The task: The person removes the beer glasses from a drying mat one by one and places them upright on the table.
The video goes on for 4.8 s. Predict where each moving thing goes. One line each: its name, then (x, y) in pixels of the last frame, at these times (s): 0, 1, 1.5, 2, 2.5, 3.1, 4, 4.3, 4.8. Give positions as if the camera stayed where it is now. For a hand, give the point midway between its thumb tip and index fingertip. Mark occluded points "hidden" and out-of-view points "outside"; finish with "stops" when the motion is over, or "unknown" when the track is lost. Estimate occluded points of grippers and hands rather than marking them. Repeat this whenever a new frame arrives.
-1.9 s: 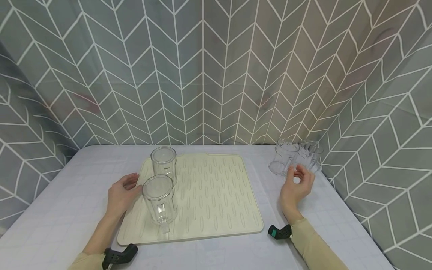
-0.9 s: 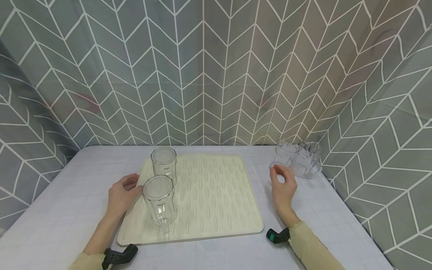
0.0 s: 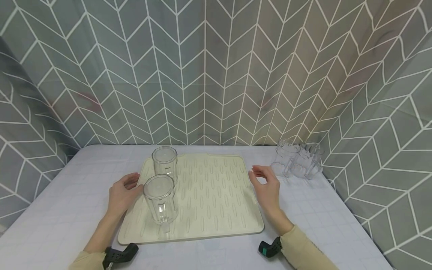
right hand: (250, 171) (218, 188) (202, 198) (188, 206) (177, 210) (163, 218) (157, 222) stops

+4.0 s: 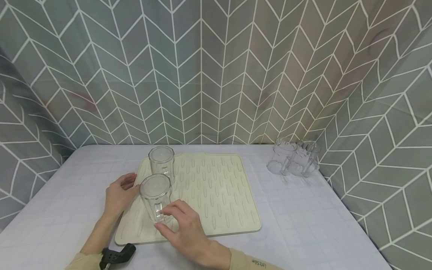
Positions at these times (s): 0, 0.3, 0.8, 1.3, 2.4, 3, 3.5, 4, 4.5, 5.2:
clear glass beer mug: (158, 199) (158, 199) (158, 200) (159, 199) (162, 199) (164, 199) (165, 199) (165, 199) (164, 199) (173, 197)
right hand: (154, 222) (154, 222) (155, 222) (159, 220) (171, 216) (176, 216) (179, 214) (180, 214) (179, 214) (188, 212)

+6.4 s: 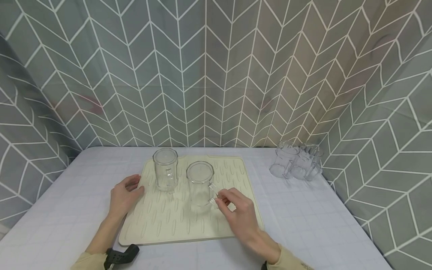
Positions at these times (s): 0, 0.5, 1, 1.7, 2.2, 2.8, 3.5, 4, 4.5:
clear glass beer mug: (200, 187) (214, 176) (220, 170) (222, 169) stops
right hand: (215, 200) (227, 191) (233, 186) stops

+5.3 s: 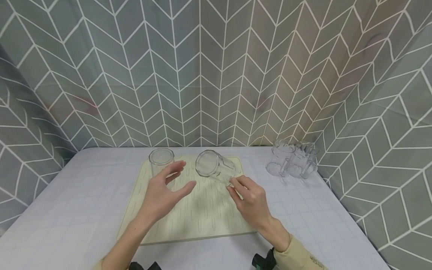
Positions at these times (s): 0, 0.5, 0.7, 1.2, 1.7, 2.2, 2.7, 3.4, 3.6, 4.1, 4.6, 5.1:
clear glass beer mug: (216, 167) (214, 168) (214, 169) (213, 169) (212, 169) (211, 168) (209, 164) (207, 160) (207, 160) (208, 160) (211, 159) (214, 158)
left hand: (187, 174) (198, 169) (201, 167) (203, 167) (203, 168) (202, 170) (200, 168) (197, 165) (197, 164) (197, 164) (199, 165) (202, 168)
right hand: (227, 187) (225, 189) (224, 189) (224, 190) (223, 191) (222, 192) (226, 186) (225, 187) (225, 185) (225, 185) (228, 182) (233, 178)

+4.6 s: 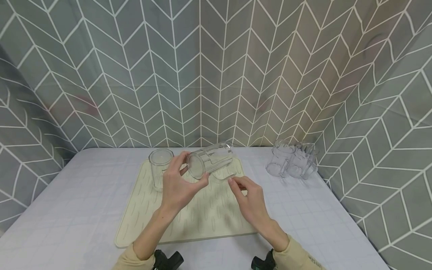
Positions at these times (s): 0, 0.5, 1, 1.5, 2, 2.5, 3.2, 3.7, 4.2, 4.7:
clear glass beer mug: (211, 160) (214, 159) (216, 159) (217, 160) (218, 159) (219, 160) (219, 162) (217, 163) stops
left hand: (199, 165) (201, 169) (204, 171) (205, 173) (206, 174) (208, 176) (209, 178) (208, 178) (210, 179) (206, 176)

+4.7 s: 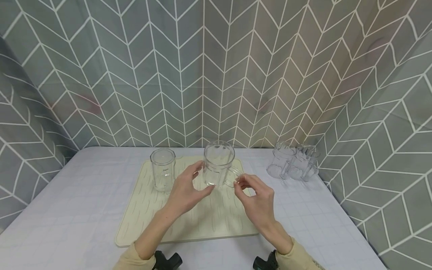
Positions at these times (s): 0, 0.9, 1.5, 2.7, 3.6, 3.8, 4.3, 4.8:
clear glass beer mug: (217, 164) (231, 167) (244, 169) (281, 174) (309, 184) (314, 184) (317, 187) (323, 189)
left hand: (207, 176) (153, 167) (130, 180) (130, 187) stops
right hand: (235, 184) (248, 186) (261, 187) (297, 193) (327, 200) (332, 201) (333, 205) (342, 208)

